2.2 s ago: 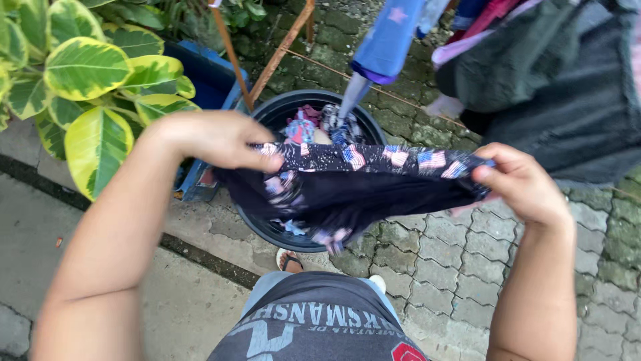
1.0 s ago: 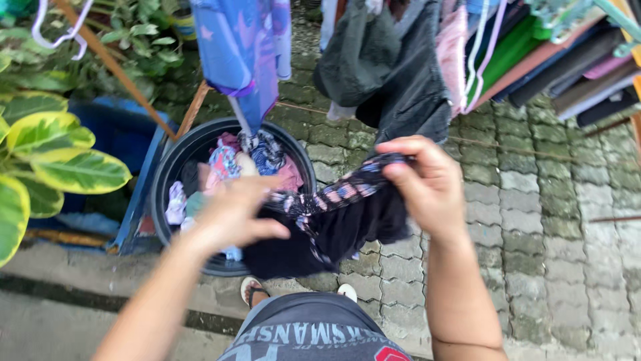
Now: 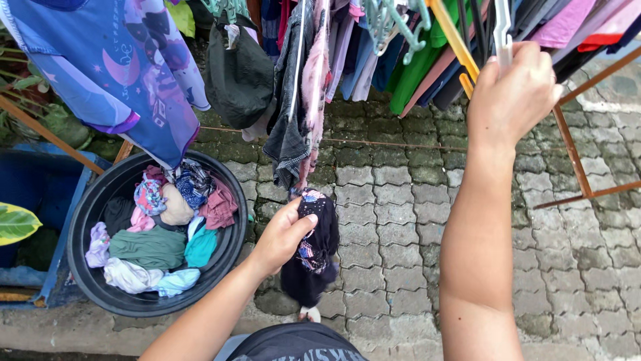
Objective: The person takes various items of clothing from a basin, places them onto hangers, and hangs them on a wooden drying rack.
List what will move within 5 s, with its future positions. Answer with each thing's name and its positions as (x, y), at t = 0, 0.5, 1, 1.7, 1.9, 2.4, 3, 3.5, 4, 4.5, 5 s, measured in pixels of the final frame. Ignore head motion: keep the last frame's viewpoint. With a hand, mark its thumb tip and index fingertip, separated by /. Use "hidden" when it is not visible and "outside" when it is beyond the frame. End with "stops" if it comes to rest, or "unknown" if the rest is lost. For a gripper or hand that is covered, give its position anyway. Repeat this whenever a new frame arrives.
dark shorts with flag-print trim: (312, 246) (325, 236) (329, 239) (288, 232) (259, 241) (146, 252) (133, 236) (127, 243) (151, 227) (147, 213) (119, 234)
translucent hanger with yellow bar: (476, 40) (513, 29) (534, 15) (356, 157) (317, 186) (151, 229) (86, 226) (97, 241) (68, 246) (64, 245) (99, 234)
left hand: (316, 218)/(325, 211) (329, 217)/(338, 210) (335, 217)/(343, 209) (277, 216)/(297, 198) (236, 215)/(258, 196) (137, 211)/(147, 194) (90, 202)/(93, 189) (113, 213)/(124, 201) (103, 219)/(116, 204) (94, 226)/(106, 208) (87, 204)/(100, 187)
right hand: (497, 69)/(513, 55) (555, 27)/(559, 15) outside/(587, 3) (366, 207)/(360, 200) (308, 246)/(306, 234) (213, 284)/(214, 272) (167, 252)/(177, 240) (158, 268)/(172, 262) (193, 253)/(207, 201) (168, 182)/(165, 160) (197, 226)/(216, 208)

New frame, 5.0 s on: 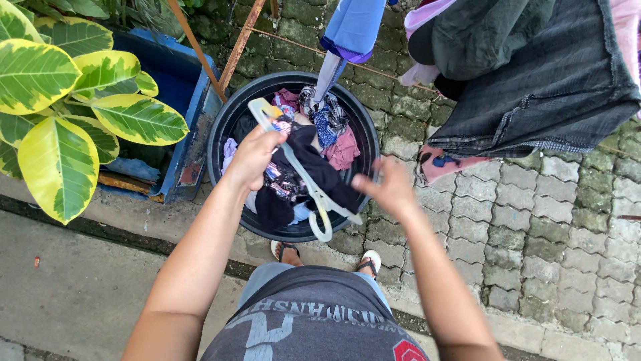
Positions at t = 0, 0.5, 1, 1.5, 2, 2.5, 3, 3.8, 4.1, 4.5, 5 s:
dark shorts with flag-print trim: (298, 172) (313, 165) (308, 169) (326, 165) (386, 185) (416, 184) (451, 157) (467, 208) (550, 198) (550, 166) outside
translucent hanger with yellow bar: (303, 172) (290, 180) (304, 172) (367, 139) (439, 141) (463, 159) (514, 129) (511, 137) outside outside outside
left hand: (282, 137)/(285, 121) (260, 140)/(261, 123) (265, 128)/(271, 125) (299, 116)/(289, 83) (372, 145)/(381, 132) (406, 99)/(402, 89) (489, 136)/(488, 112) (432, 117)/(421, 84) (571, 187)/(583, 131) (556, 44)/(553, 15) (639, 81)/(638, 39)
right hand: (358, 180)/(375, 166) (371, 162)/(374, 162) (366, 196)/(374, 169) (387, 188)/(373, 198) (449, 192)/(431, 202) (476, 205)/(458, 216) (459, 189)/(459, 185) (526, 240)/(505, 216) (612, 216)/(623, 170) outside outside

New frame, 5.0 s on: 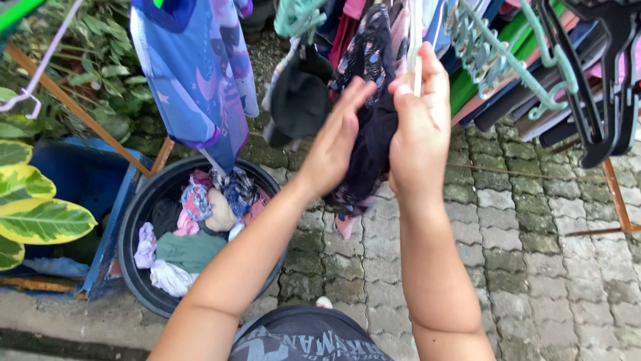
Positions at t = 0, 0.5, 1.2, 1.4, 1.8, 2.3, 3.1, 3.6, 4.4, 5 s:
dark shorts with flag-print trim: (367, 120) (364, 95) (367, 63) (374, 64) (375, 67) (376, 82) (382, 115) (420, 105) (416, 125) hidden
translucent hanger with yellow bar: (414, 45) (394, 15) (393, 37) (394, 34) (393, 40) (392, 47) (436, 59) (476, 48) hidden hidden
dark gray denim garment: (358, 134) (358, 134) (358, 134) (358, 134) (358, 134) (358, 134) (387, 194) (446, 191) (432, 182) hidden
pink patterned garment: (345, 223) (345, 223) (345, 223) (345, 223) (345, 223) (345, 223) (383, 225) (421, 218) (372, 216) hidden
left hand: (352, 123)/(364, 90) (380, 128)/(370, 79) (377, 136)/(384, 98) (372, 130)/(380, 93) (366, 132)/(376, 100) (372, 132)/(377, 107) (426, 136)/(427, 120) (470, 147)/(472, 123) (260, 283)/(231, 263) outside
right hand: (402, 91)/(416, 48) (377, 72)/(400, 33) outside outside outside outside outside outside (297, 262)/(285, 242) outside/(123, 357)

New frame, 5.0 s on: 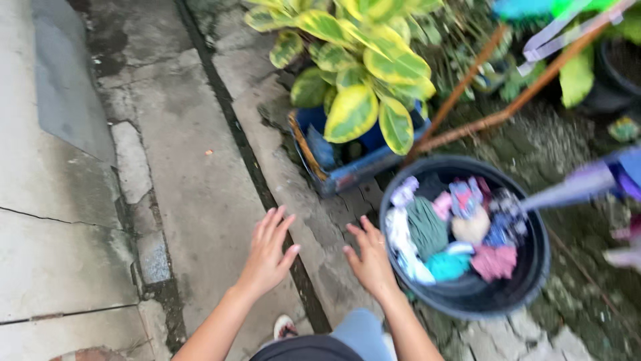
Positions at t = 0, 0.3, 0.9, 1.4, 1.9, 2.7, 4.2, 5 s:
left hand: (299, 248)/(292, 217) (241, 217)/(230, 189) (214, 72)/(203, 49) outside outside outside outside outside
right hand: (348, 248)/(352, 224) (307, 213)/(308, 189) (255, 53)/(252, 28) outside outside outside outside outside

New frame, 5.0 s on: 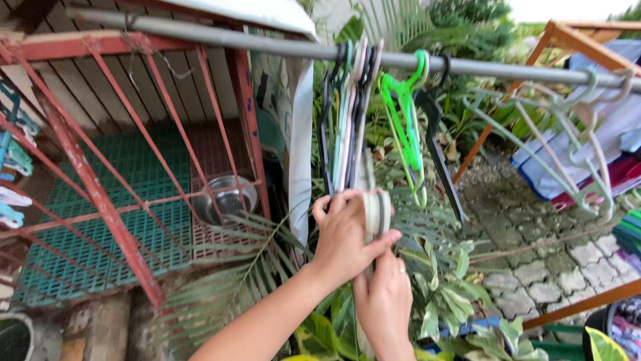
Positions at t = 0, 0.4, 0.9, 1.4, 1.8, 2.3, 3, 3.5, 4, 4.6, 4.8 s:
bunch of white and yellow hangers: (373, 226) (321, 309) (288, 267) (291, 234) (287, 237) (286, 237) (281, 231) (286, 253) (289, 256) (303, 276) (309, 285)
black plastic hanger: (327, 125) (327, 125) (357, 111) (342, 118) (340, 107) (334, 106) (317, 212) (313, 248) (330, 277) (344, 302) (342, 315)
pinkish gray plastic hanger: hidden hidden (365, 172) (365, 172) (365, 172) (365, 172) (365, 172) (365, 172) (371, 130) (365, 229) (344, 278)
left hand: (396, 238)/(383, 208) (348, 273)/(351, 254) (315, 234)/(318, 226) (316, 196)/(317, 177) (309, 193)/(310, 175) (307, 192)/(308, 176) (310, 199)/(304, 170) (308, 212)/(306, 200) (317, 217)/(314, 211) (334, 242)/(337, 220) (341, 255)/(341, 226)
right hand: (362, 266)/(385, 241) (374, 225)/(379, 219) (366, 132)/(386, 96) (344, 140)/(371, 109) (346, 141)/(362, 113) (344, 140)/(353, 129) (344, 251)/(345, 237) (338, 269)/(339, 252) (377, 157)/(373, 157) (390, 289)/(384, 283) (371, 328)/(365, 321)

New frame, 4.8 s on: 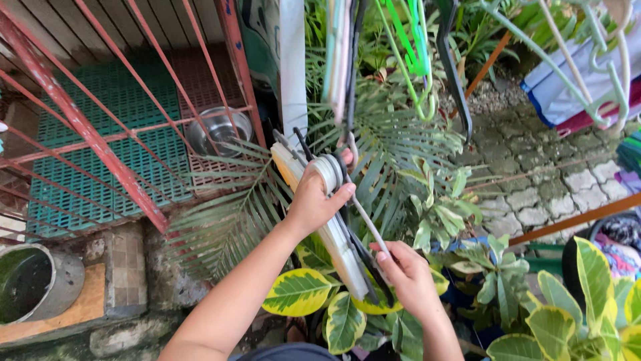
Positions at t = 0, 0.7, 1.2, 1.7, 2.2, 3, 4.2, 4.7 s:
bunch of white and yellow hangers: (324, 221) (327, 214) (325, 222) (321, 221) (324, 220) (375, 233) (356, 228) (290, 243)
black plastic hanger: (359, 246) (357, 225) (354, 232) (350, 231) (358, 241) (401, 246) (389, 250) hidden
pinkish gray plastic hanger: (366, 211) (372, 223) (365, 230) (358, 232) (363, 237) (445, 245) hidden hidden
light green plastic hanger: (413, 80) (413, 80) (413, 80) (389, 53) (387, 159) (440, 234) (410, 232) (290, 269)
pale teal and beige hangers: (566, 55) (566, 55) (566, 55) (566, 55) (566, 55) (560, 73) (421, 205) (302, 240)
left hand: (350, 187)/(349, 157) (346, 200)/(344, 165) (341, 196)/(350, 175) (341, 197)/(349, 176) (352, 201)/(352, 166) (402, 223)/(405, 187) (385, 228)/(383, 186) (318, 244)/(304, 196)
right hand: (383, 253)/(376, 247) (399, 93)/(425, 58) (386, 71)/(407, 59) (403, 81)/(416, 58) (423, 232)/(424, 207) (526, 118)/(569, 95) (446, 272)/(456, 265) (344, 272)/(354, 255)

